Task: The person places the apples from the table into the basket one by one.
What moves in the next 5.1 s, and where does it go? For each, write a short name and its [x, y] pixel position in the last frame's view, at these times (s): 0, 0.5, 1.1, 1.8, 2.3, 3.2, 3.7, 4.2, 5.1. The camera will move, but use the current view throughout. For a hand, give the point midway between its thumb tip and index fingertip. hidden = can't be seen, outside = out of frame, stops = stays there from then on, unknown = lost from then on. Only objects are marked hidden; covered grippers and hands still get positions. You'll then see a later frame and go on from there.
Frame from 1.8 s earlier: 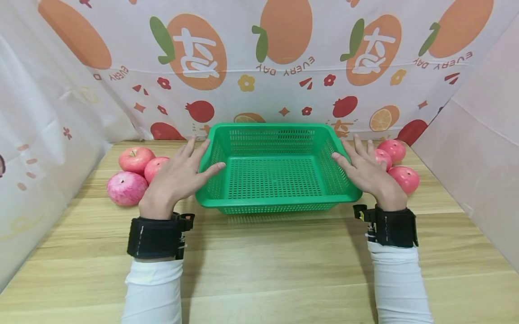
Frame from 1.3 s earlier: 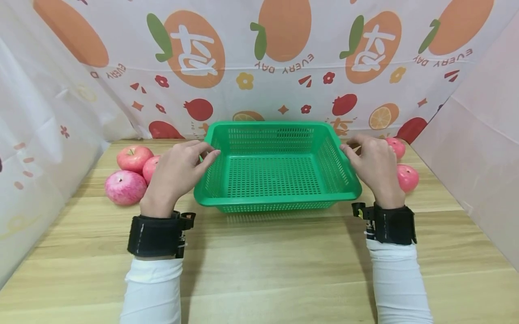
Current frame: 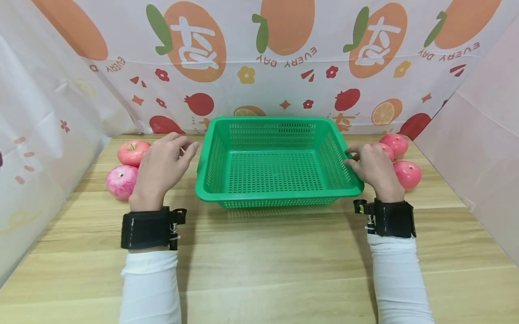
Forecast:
red apple: [159, 164] [159, 164] [164, 165] [169, 167] [170, 168] [171, 157] [172, 156] [180, 128] [229, 115]
left hand: [181, 145] [163, 150] [163, 160] [163, 164] [163, 167] [163, 153] [162, 153] [169, 126] [221, 115]

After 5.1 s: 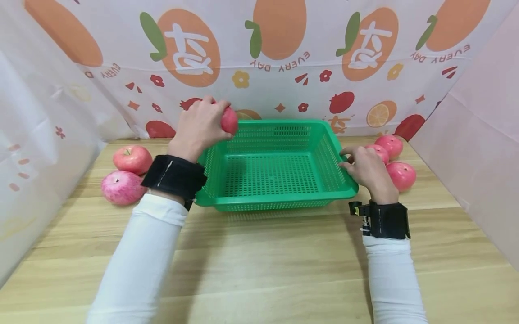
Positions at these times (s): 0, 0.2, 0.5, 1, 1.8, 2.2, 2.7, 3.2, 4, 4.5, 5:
red apple: [222, 121] [228, 119] [233, 122] [237, 132] [237, 144] [237, 148] [237, 151] [236, 153] stops
left hand: [216, 119] [222, 118] [226, 121] [230, 130] [230, 142] [230, 146] [227, 149] stops

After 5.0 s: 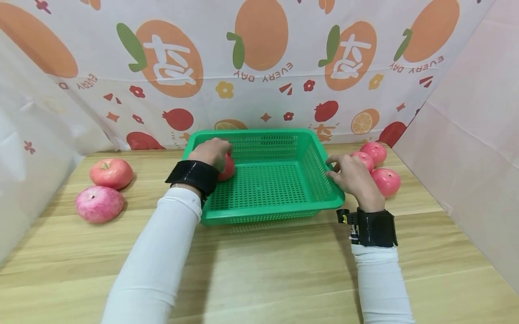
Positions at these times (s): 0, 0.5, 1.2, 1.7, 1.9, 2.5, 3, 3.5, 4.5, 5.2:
left hand: [211, 160] [209, 143] [186, 140] [175, 142] [171, 142] [149, 154] [143, 163] [130, 169] [106, 189] [99, 196]

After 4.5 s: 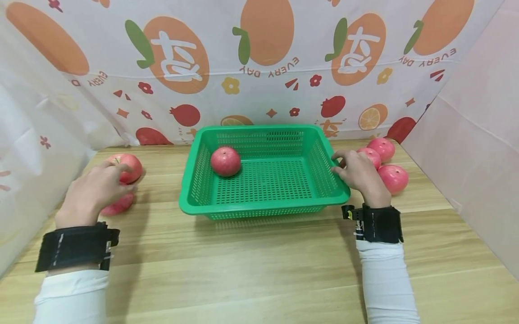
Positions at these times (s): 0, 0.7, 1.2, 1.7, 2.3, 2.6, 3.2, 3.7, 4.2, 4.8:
mottled pink-purple apple: [113, 198] [113, 198] [115, 197] [117, 191] [122, 169] [127, 161] [141, 149] [155, 144] [164, 140] [173, 138]
left hand: [116, 183] [109, 191] [112, 196] [115, 188] [119, 170] [124, 162] [138, 152] [152, 146] [162, 144] [170, 143]

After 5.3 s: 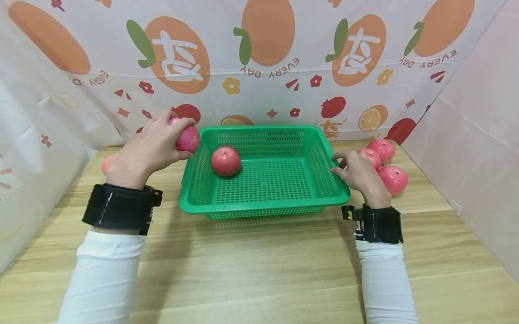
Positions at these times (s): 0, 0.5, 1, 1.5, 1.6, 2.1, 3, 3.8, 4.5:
mottled pink-purple apple: [182, 136] [193, 133] [207, 133] [223, 131] [225, 131] [236, 132] [253, 134] [254, 143] [255, 152]
left hand: [179, 140] [191, 137] [203, 137] [218, 135] [221, 135] [232, 137] [245, 137] [246, 146] [247, 152]

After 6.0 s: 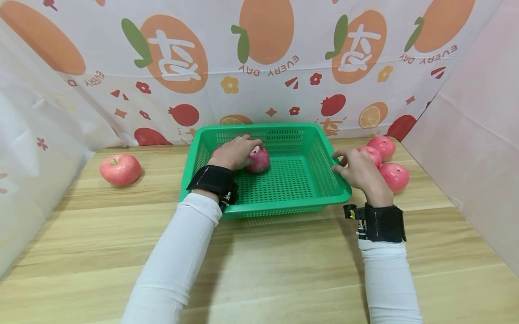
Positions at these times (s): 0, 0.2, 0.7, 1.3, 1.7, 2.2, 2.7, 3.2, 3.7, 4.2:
left hand: [245, 153] [244, 153] [247, 149] [240, 141] [226, 138] [214, 133] [199, 131] [179, 133] [152, 136] [139, 140]

